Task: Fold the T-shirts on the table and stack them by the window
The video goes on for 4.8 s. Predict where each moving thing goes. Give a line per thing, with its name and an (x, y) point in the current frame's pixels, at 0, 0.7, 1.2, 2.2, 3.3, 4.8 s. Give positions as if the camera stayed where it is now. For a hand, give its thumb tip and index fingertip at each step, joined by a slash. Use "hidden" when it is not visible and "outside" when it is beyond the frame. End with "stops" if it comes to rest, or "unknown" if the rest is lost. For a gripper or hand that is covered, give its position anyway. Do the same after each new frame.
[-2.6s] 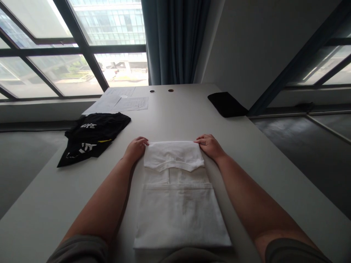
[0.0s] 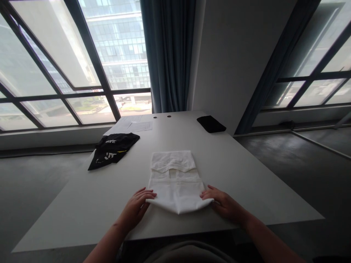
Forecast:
white T-shirt: (177, 183) (175, 177) (172, 178) (173, 177) (170, 176) (168, 177)
left hand: (149, 202)/(155, 200) (151, 164)/(151, 168) (152, 163)/(154, 162) (155, 176)/(156, 167) (148, 167)/(147, 162) (147, 163)/(144, 160)
right hand: (209, 203)/(202, 201) (193, 162)/(194, 164) (185, 168)/(184, 162) (186, 169)/(191, 160) (188, 167)/(185, 162) (184, 169)/(184, 157)

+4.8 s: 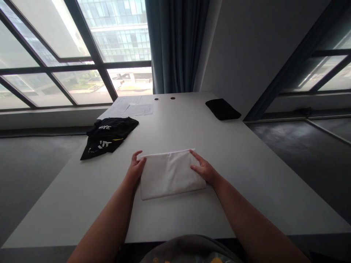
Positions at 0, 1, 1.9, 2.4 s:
right hand: (190, 166)/(190, 150) (190, 162)/(190, 150) (191, 162)/(191, 150) (189, 166)/(185, 155)

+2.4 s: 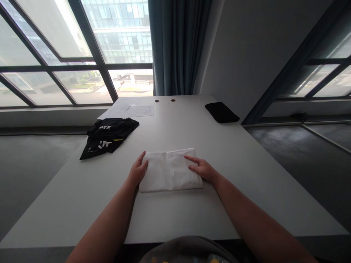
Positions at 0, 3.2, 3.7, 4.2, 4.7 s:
white T-shirt: (170, 170) (225, 108) stops
left hand: (148, 160)/(146, 152) (154, 157)/(156, 160) (155, 157)/(156, 159) (136, 145)/(136, 140) (123, 136)/(111, 131)
right hand: (188, 167)/(184, 157) (223, 118)/(224, 116) (213, 126)/(220, 123) (200, 143)/(205, 137) (177, 161)/(179, 151)

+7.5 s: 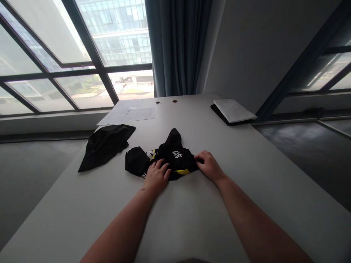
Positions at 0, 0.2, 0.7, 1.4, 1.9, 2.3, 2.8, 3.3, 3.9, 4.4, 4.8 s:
black T-shirt with white LIFE print: (166, 159) (165, 158) (165, 159) (167, 160) (169, 160) (169, 152) (167, 148) (168, 150) (175, 151) (181, 150) (181, 160)
left hand: (169, 169)/(169, 164) (164, 167)/(161, 158) (164, 168)/(161, 159) (164, 168)/(161, 159) (163, 168)/(161, 158) (160, 164)/(156, 158) (154, 163)/(152, 160) (173, 176)/(171, 177) (161, 166)/(158, 168) (166, 168)/(164, 171) (182, 185)/(179, 189)
right hand: (197, 161)/(194, 159) (202, 159)/(199, 160) (192, 169)/(184, 164) (190, 167)/(184, 167) (194, 161)/(192, 155) (198, 153)/(202, 146) (195, 141)/(194, 135) (194, 163)/(192, 156) (218, 151)/(218, 151) (218, 148)/(216, 143) (199, 156)/(199, 147)

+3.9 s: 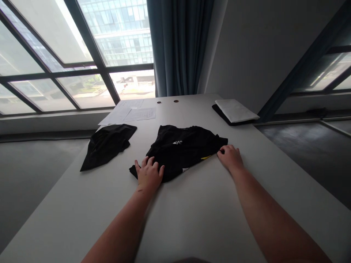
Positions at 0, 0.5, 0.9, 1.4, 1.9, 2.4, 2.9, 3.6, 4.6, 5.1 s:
black T-shirt with white LIFE print: (177, 150) (182, 150) (182, 160) (182, 166) (179, 164) (179, 164) (179, 164) (179, 166) (182, 162) (181, 162)
left hand: (163, 166)/(160, 168) (168, 168)/(166, 170) (184, 185)/(180, 189) (166, 166)/(167, 161) (139, 157)/(138, 157) (151, 160)/(151, 153) (128, 156)/(128, 155) (146, 157)/(141, 151) (174, 136)/(171, 130) (176, 141)/(177, 137)
right hand: (219, 151)/(219, 151) (220, 148)/(217, 143) (200, 156)/(201, 147) (202, 156)/(201, 147) (205, 153)/(207, 146) (205, 153)/(207, 146) (205, 153)/(207, 146) (213, 149)/(215, 149) (206, 137)/(210, 133) (191, 148)/(190, 145)

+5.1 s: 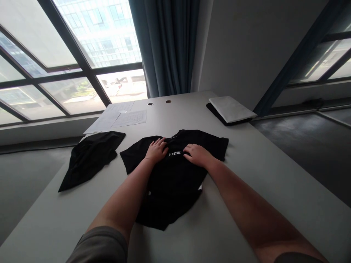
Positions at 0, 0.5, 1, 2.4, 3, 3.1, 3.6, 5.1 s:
black T-shirt with white LIFE print: (174, 172) (178, 200) (174, 185) (172, 170) (171, 170) (171, 170) (167, 174) (169, 209)
left hand: (167, 148)/(168, 144) (169, 169)/(166, 160) (169, 147)/(166, 139) (162, 136)/(157, 131) (156, 142)/(158, 137) (150, 156)/(153, 149) (139, 214)/(145, 211) outside/(124, 259)
right hand: (184, 156)/(183, 152) (177, 157)/(178, 155) (177, 146)/(179, 138) (208, 141)/(213, 135) (202, 158)/(201, 148) (197, 169)/(193, 159) (188, 195)/(183, 186) outside/(205, 255)

